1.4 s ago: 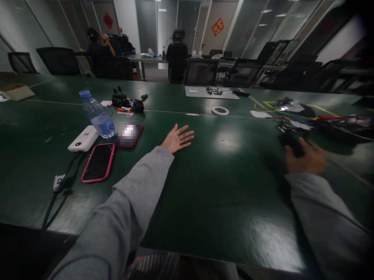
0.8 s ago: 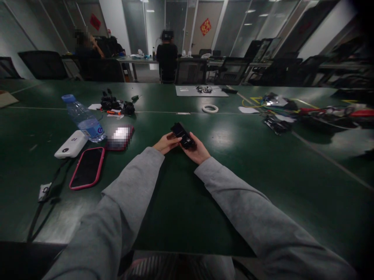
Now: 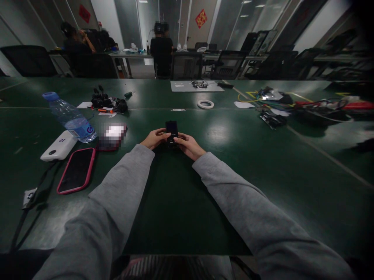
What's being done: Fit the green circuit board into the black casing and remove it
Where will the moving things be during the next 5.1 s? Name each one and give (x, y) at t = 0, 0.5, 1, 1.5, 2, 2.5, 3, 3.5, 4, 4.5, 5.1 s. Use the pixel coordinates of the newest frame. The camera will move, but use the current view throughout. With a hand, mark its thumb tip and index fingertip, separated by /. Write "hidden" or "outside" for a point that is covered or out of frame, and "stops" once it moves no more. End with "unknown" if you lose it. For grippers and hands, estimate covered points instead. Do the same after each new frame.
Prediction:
left hand: (170, 133)/(169, 130) (171, 141)/(170, 131) (171, 141)/(169, 131) (173, 140)/(168, 137) (171, 139)/(167, 136) stops

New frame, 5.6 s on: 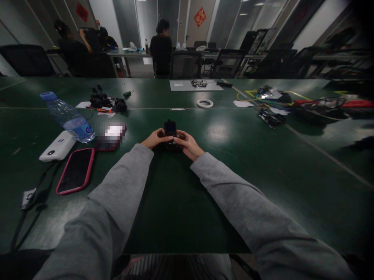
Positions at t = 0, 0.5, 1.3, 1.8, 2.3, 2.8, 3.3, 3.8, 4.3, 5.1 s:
black casing: (170, 132) (171, 132) (171, 132) (171, 132) (168, 128) (170, 130) (171, 132) (170, 133) (179, 129) (174, 135)
left hand: (171, 138)/(170, 132) (171, 140)/(169, 134) (171, 140)/(168, 134) (170, 138)/(166, 134) (168, 134)/(166, 132) (169, 135)/(166, 134) (170, 138)/(166, 135) (170, 139)/(169, 134) (171, 130)/(170, 128) (166, 123)/(172, 129)
right hand: (175, 139)/(175, 132) (175, 139)/(176, 132) (175, 138)/(175, 132) (175, 138)/(175, 131) (174, 139)/(173, 132) (175, 138)/(173, 132) (175, 138)/(174, 131) (175, 139)/(175, 132) (176, 136)/(183, 127) (176, 136)/(177, 130)

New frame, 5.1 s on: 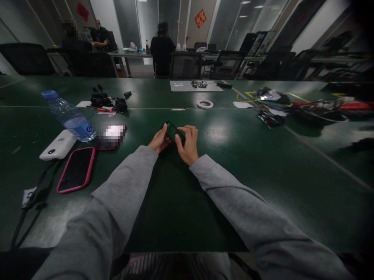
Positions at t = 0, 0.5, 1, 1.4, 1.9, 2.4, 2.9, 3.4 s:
green circuit board: (174, 133) (171, 134) hidden hidden hidden (165, 136) stops
right hand: (177, 136)/(178, 130) (179, 131)/(179, 132) (172, 137)/(177, 128) (167, 145)/(173, 131) (168, 143)/(174, 131) (182, 133)/(184, 124) (183, 130)/(180, 124) (186, 131)/(181, 129)

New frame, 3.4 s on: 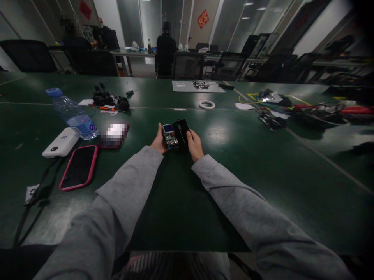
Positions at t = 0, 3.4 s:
black casing: (182, 133) (296, 152)

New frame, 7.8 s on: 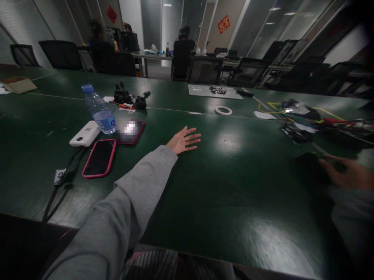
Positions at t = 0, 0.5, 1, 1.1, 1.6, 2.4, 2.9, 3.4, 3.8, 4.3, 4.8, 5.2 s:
black casing: hidden hidden hidden (275, 145) (188, 134) (189, 134) (189, 133) (193, 133) (196, 130) (193, 128) (195, 131) (195, 132)
green circuit board: hidden hidden hidden hidden (189, 132) (190, 132) (189, 132) (194, 131) (197, 132) (194, 132) stops
left hand: (187, 127)/(196, 129) (187, 126)/(196, 129) (187, 126)/(195, 129) (187, 127)/(195, 129) (189, 129)/(192, 130) (186, 127)/(189, 131) (184, 128)/(188, 131) (187, 126)/(191, 130) (194, 133)/(193, 129) (194, 133)/(192, 132) (195, 138)/(190, 134) (194, 138)/(189, 135)

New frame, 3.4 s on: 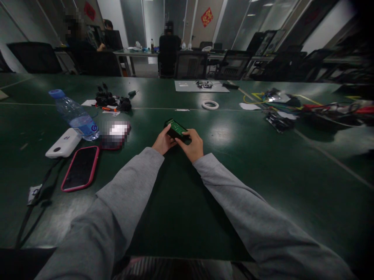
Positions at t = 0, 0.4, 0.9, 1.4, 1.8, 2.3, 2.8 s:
left hand: (171, 125)/(176, 128) (178, 132)/(177, 128) (178, 132)/(177, 130) (179, 137)/(175, 132) (179, 137)/(175, 134) (180, 133)/(175, 132) (179, 133)/(174, 133)
right hand: (177, 139)/(183, 136) (190, 129)/(190, 134) (187, 130)/(184, 135) (185, 132)/(182, 133) (184, 132)/(182, 137) (185, 128)/(181, 134) (185, 129)/(180, 134)

